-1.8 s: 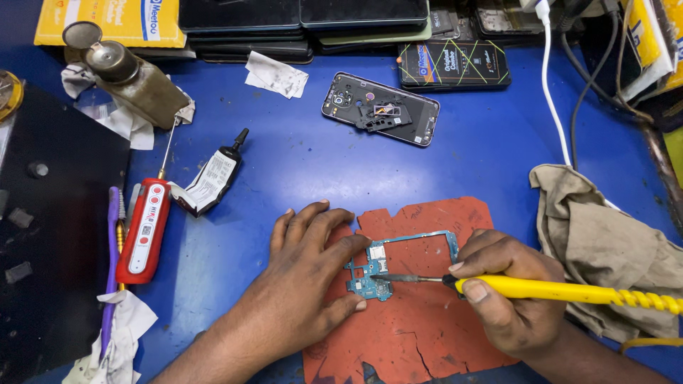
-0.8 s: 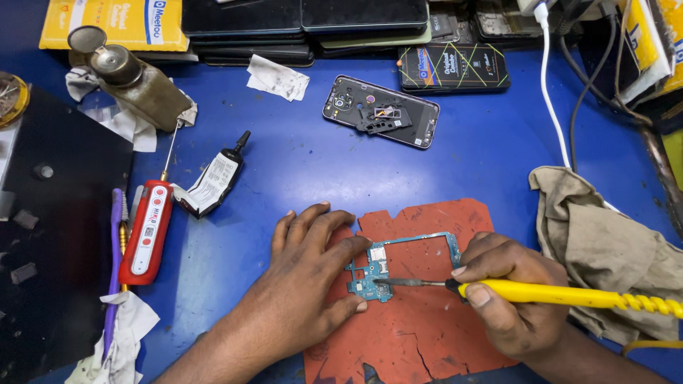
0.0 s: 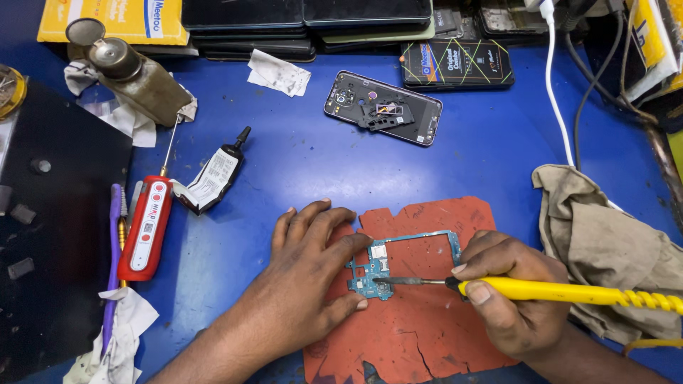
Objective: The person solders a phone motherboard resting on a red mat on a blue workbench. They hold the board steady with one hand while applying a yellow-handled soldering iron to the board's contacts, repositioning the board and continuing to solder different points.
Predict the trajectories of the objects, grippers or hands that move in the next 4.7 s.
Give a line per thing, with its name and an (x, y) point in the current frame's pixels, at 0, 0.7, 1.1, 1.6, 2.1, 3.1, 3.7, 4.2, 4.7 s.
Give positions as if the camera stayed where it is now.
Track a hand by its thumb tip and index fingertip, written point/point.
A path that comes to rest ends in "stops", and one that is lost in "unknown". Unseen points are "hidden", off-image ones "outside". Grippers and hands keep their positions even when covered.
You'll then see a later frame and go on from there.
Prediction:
yellow-handled soldering iron: (530, 290) (527, 293) (527, 294) (525, 293) (525, 295) (528, 297) (548, 279) (535, 291) (531, 300)
teal phone motherboard: (376, 272) (375, 272) (376, 272) (377, 274) (377, 275) (377, 275) (379, 278) (396, 297) (402, 303)
left hand: (364, 306)/(370, 243) (362, 307)/(370, 239) (366, 306)/(371, 239) (363, 306)/(369, 245) (362, 306)/(369, 245) (362, 306)/(372, 243) (358, 307)/(369, 246) (364, 296)/(383, 265) (361, 304)/(384, 272)
right hand: (474, 280)/(468, 273) (473, 280)/(467, 274) (473, 280)/(468, 274) (469, 284)/(465, 275) (470, 286)/(465, 277) (472, 285)/(469, 277) (517, 284)/(514, 269) (512, 298)/(512, 281) (510, 307)/(510, 285)

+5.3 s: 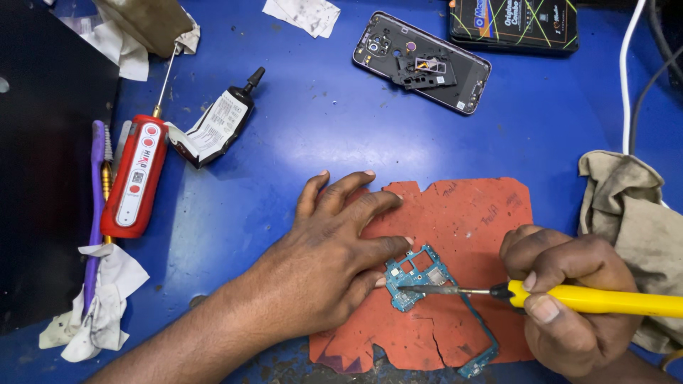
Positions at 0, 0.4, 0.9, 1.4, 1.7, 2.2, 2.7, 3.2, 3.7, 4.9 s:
right hand: (540, 303)/(544, 279) (539, 297)/(544, 277) (536, 300)/(539, 278) (527, 297)/(533, 281) (515, 292)/(520, 281) stops

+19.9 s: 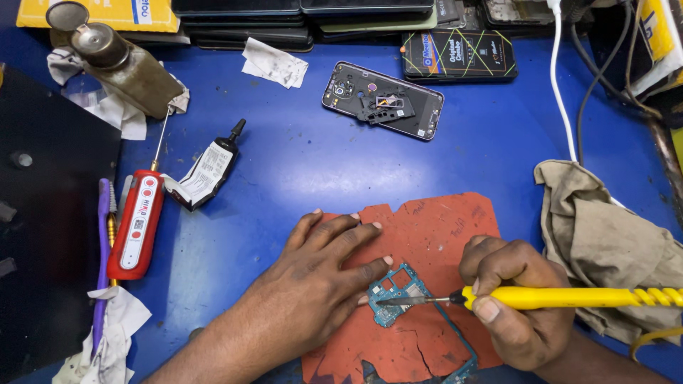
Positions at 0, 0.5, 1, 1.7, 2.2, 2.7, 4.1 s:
yellow-handled soldering iron: (533, 299) (532, 300) (533, 300) (535, 300) (597, 278) (641, 253) (556, 276)
teal phone motherboard: (400, 297) (401, 297) (401, 297) (399, 297) (400, 298) (388, 296) (368, 268)
left hand: (366, 301)/(384, 267) (366, 302)/(385, 268) (365, 301)/(384, 268) (366, 302)/(384, 268) (356, 304)/(395, 260) (367, 319)/(396, 259) (371, 302)/(348, 273)
right hand: (484, 299)/(488, 290) (486, 301)/(489, 292) (484, 300)/(489, 292) (484, 301)/(488, 293) (572, 286)/(565, 268) (641, 247)/(635, 239) (515, 273)/(528, 261)

